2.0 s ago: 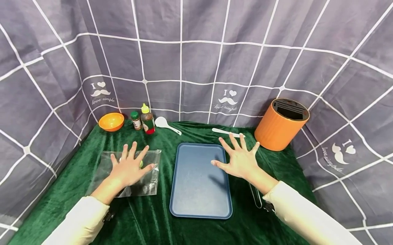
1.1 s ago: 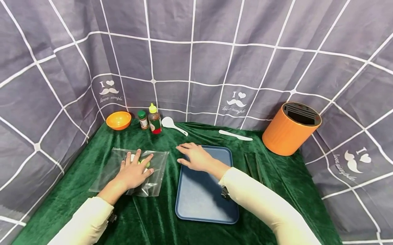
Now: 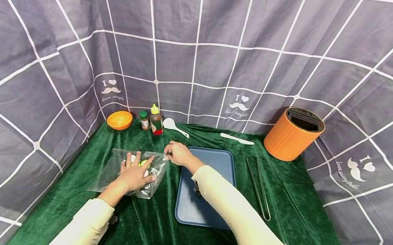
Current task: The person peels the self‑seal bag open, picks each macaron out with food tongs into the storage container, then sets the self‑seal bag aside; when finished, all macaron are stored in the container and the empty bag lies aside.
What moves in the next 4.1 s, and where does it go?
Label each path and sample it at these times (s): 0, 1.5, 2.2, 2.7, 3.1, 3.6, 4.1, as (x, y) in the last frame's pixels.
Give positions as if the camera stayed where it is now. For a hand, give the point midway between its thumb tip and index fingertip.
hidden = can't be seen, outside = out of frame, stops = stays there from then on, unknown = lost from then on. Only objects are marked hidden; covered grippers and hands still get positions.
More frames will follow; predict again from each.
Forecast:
right hand: (167, 156) (170, 157) (172, 162) (165, 169) (169, 167) (162, 177) (166, 179)

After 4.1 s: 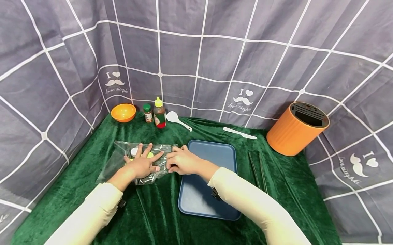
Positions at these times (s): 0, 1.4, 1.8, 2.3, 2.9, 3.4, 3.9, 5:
left hand: (164, 160) (164, 157) (154, 153) (136, 157) (133, 162) stops
right hand: (169, 172) (173, 168) (172, 168) (172, 169) (172, 169) (184, 161) (231, 160) (257, 167)

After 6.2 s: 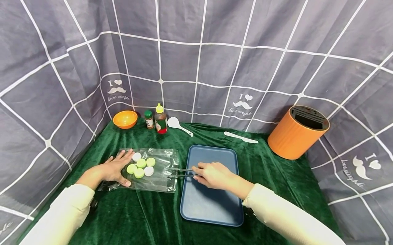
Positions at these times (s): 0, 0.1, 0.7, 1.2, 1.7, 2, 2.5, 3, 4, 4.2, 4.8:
metal food tongs: (192, 173) (190, 173) (177, 169) (172, 168) (182, 166) (196, 162) (218, 159) (221, 161) (194, 163) (187, 162) (175, 162)
white macaron: (149, 171) (149, 171) (149, 171) (149, 170) (158, 167) (173, 161) (195, 154) stops
right hand: (195, 174) (193, 174) (182, 172) (177, 172) (187, 169) (200, 166) (221, 162) (223, 163) (197, 165) (191, 165) (179, 165)

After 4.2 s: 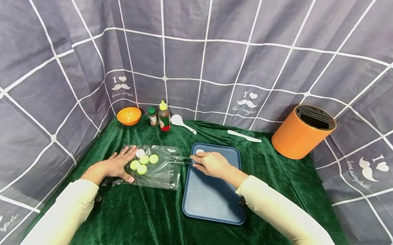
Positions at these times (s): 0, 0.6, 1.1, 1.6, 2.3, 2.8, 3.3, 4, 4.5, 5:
metal food tongs: (191, 161) (180, 160) (177, 160) (182, 160) (200, 159) (216, 156) (230, 157) (232, 161) (233, 160) (217, 160)
green macaron: (154, 159) (154, 159) (153, 158) (158, 157) (175, 155) (193, 150) (208, 150) (210, 154) stops
right hand: (194, 162) (182, 163) (179, 162) (184, 161) (202, 161) (219, 159) (233, 160) (235, 164) (235, 164) (219, 163)

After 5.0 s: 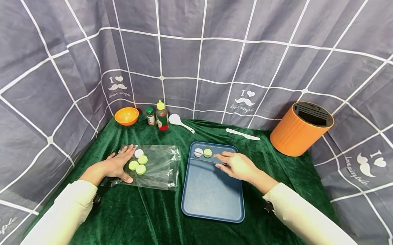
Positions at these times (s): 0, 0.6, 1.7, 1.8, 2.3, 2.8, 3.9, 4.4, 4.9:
metal food tongs: (215, 159) (187, 160) (166, 168) (166, 168) (169, 167) (184, 162) (225, 156) (238, 159) (240, 161)
green macaron: (141, 169) (141, 169) (141, 169) (140, 169) (143, 168) (158, 161) (201, 150) (216, 151) (217, 153)
right hand: (217, 162) (189, 162) (169, 170) (169, 170) (172, 170) (187, 165) (229, 159) (242, 162) (243, 164)

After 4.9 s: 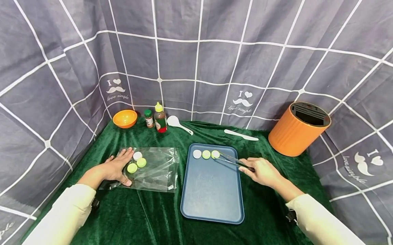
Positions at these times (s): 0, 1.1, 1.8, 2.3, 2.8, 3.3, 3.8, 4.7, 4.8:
metal food tongs: (238, 162) (237, 160) (200, 160) (182, 160) (167, 161) (165, 162) (171, 161) (214, 164) (216, 166)
green macaron: (141, 163) (141, 163) (141, 163) (141, 163) (141, 163) (140, 162) (146, 161) (189, 159) (192, 161)
right hand: (241, 165) (239, 163) (201, 163) (185, 162) (170, 163) (168, 164) (174, 164) (218, 167) (220, 168)

